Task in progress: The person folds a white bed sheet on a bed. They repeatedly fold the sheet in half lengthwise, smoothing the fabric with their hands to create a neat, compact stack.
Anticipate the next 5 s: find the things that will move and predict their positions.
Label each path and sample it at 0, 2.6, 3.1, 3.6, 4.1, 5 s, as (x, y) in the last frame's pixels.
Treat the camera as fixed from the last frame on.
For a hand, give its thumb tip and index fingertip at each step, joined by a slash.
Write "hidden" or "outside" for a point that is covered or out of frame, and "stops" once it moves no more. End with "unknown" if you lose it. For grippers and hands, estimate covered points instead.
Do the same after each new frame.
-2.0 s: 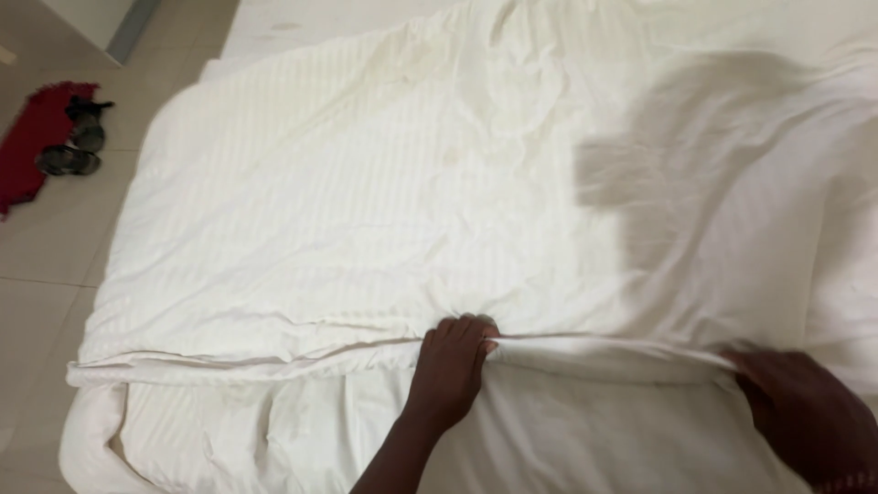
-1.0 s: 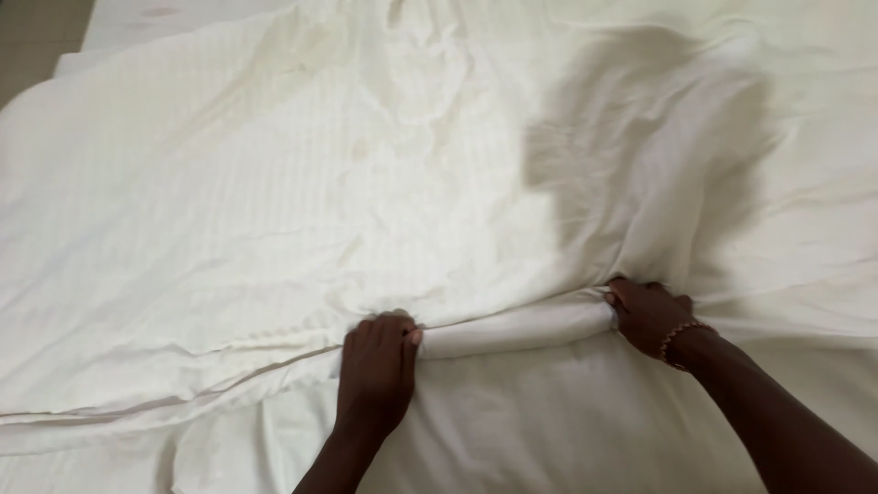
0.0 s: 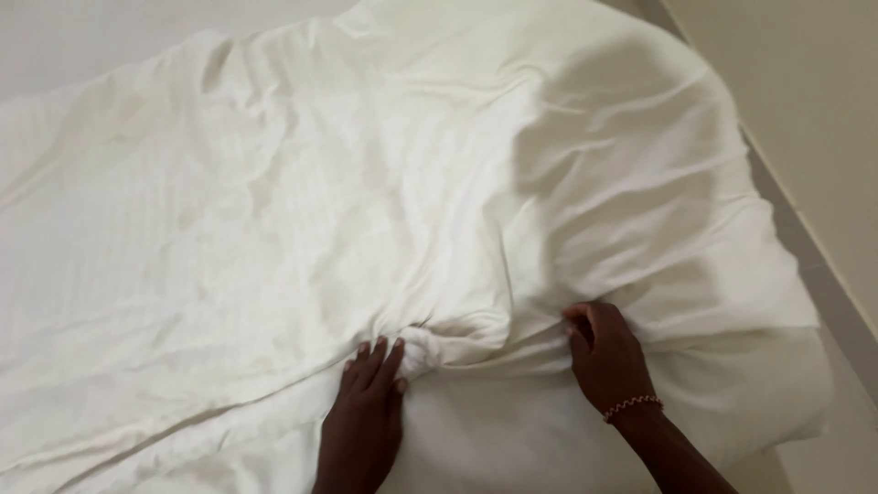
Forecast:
white bed sheet: (329, 240) (354, 231) (358, 227) (358, 227) (348, 226) (347, 237)
left hand: (400, 383)/(398, 344) (405, 382)/(405, 339) (405, 384)/(407, 342) (407, 378)/(413, 341) (404, 373)/(413, 343) outside

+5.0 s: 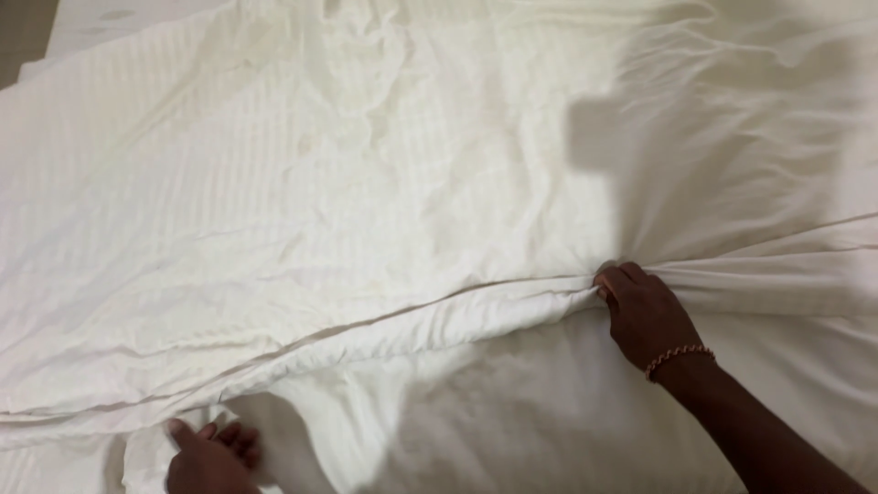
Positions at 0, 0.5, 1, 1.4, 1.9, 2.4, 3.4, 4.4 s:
white bed sheet: (439, 185) (437, 187) (432, 185) (426, 186) (422, 187) (420, 190) (428, 188) (424, 195)
left hand: (191, 408)/(225, 407) (172, 367)/(163, 394) (211, 343)/(192, 346) (254, 371)/(238, 338) (269, 370)/(264, 337) (321, 345)/(316, 326) (478, 314)/(471, 320) (411, 342)/(402, 324)
right hand: (605, 293)/(602, 287) (606, 292)/(602, 284) (607, 293)/(605, 287) (614, 294)/(607, 281) (614, 307)/(597, 274) (605, 295)/(617, 298) (588, 294)/(607, 301) (511, 340)/(505, 326)

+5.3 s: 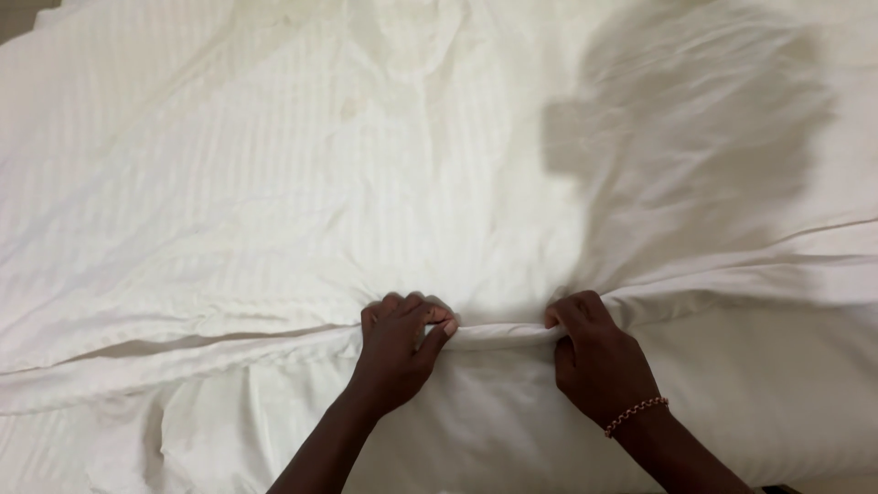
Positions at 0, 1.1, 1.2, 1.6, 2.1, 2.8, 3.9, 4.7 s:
white bed sheet: (460, 172) (454, 181) (452, 181) (458, 183) (459, 186) (445, 194) (430, 202) (411, 202)
left hand: (450, 327)/(450, 329) (480, 349)/(474, 339) (478, 339)/(474, 333) (471, 331)/(475, 322) (428, 361)/(418, 339) (408, 329)/(404, 327) (409, 379)/(417, 351) (417, 357)/(416, 342)
right hand: (562, 345)/(552, 323) (527, 336)/(541, 331) (524, 346)/(528, 335) (496, 351)/(496, 334) (501, 346)/(503, 339) (496, 347)/(501, 341) (501, 348)/(503, 337) (457, 365)/(444, 346)

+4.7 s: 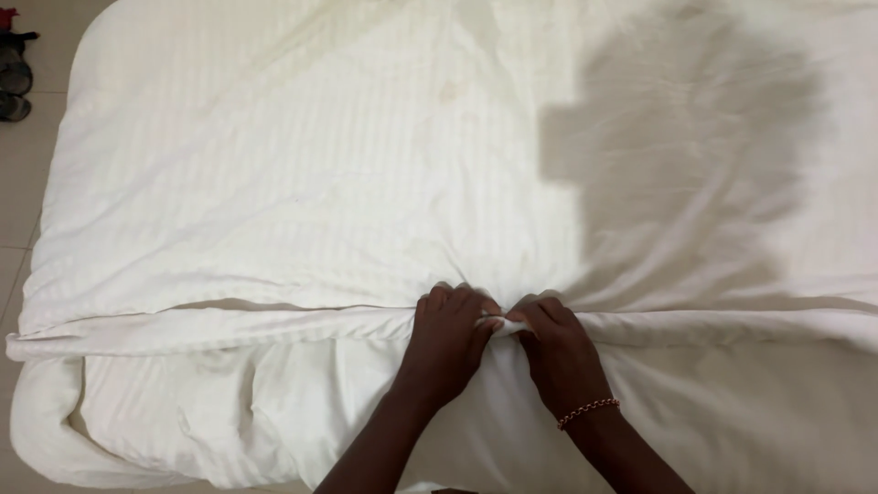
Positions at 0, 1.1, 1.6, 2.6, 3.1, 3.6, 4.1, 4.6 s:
white bed sheet: (501, 172) (493, 177) (500, 173) (488, 166) (448, 163) (432, 167) stops
left hand: (488, 325)/(488, 311) (418, 339)/(412, 332) (405, 355)/(412, 326) (411, 322)/(419, 315) (421, 321)/(424, 316) (424, 328)/(426, 326) (303, 354)/(316, 337) (15, 364)/(31, 377)
right hand: (524, 339)/(513, 319) (523, 337)/(518, 322) (520, 336)/(514, 321) (493, 351)/(497, 315) (452, 337)/(454, 312) (449, 346)/(447, 316) (457, 345)/(461, 327) (456, 344)/(460, 327)

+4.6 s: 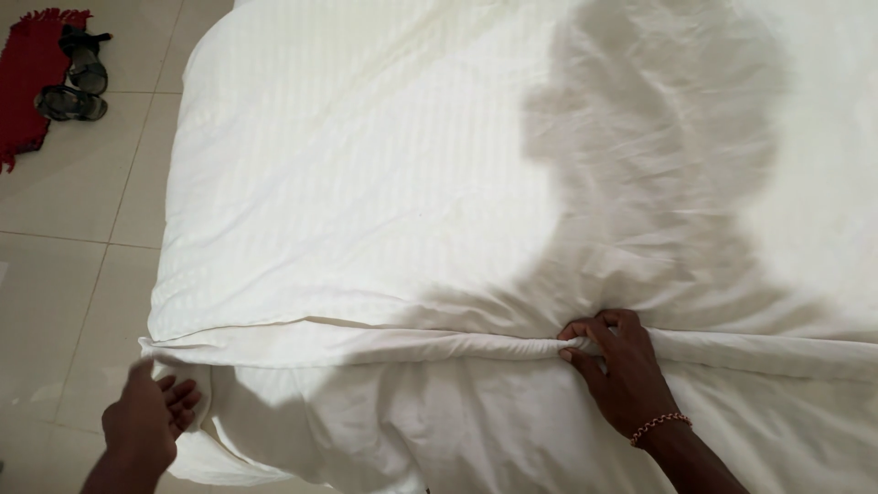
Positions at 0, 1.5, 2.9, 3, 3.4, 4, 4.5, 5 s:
left hand: (158, 358)/(168, 369) (473, 344)/(456, 340) (467, 340)/(470, 330) (464, 343)/(471, 331) (469, 340)/(469, 333) (422, 368)/(406, 344) (353, 371)/(345, 338) (355, 340)/(357, 340)
right hand: (566, 356)/(569, 339) (572, 357)/(576, 340) (576, 358)/(576, 338) (558, 360)/(555, 340) (509, 359)/(513, 338) (506, 345)/(514, 338) stops

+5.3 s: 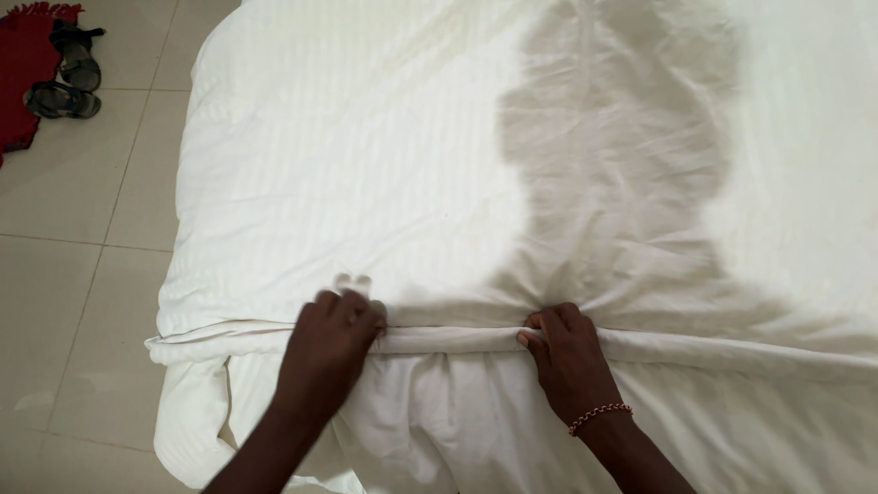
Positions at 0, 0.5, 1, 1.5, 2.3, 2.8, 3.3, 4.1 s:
white bed sheet: (542, 178) (528, 177) (505, 173) (488, 174) (494, 180) (502, 179) (505, 184) (513, 188)
left hand: (378, 342)/(380, 332) (388, 346)/(389, 324) (380, 348)/(382, 328) (218, 360)/(233, 335) (198, 353)/(194, 340) (182, 328)/(187, 314) (211, 313)/(189, 308) (395, 346)/(387, 326)
right hand: (524, 336)/(532, 327) (525, 331)/(535, 320) (443, 346)/(435, 322) (442, 350)/(434, 329) (445, 349)/(435, 328) (446, 347)/(436, 326) (444, 346)/(435, 326) (440, 343)/(432, 320)

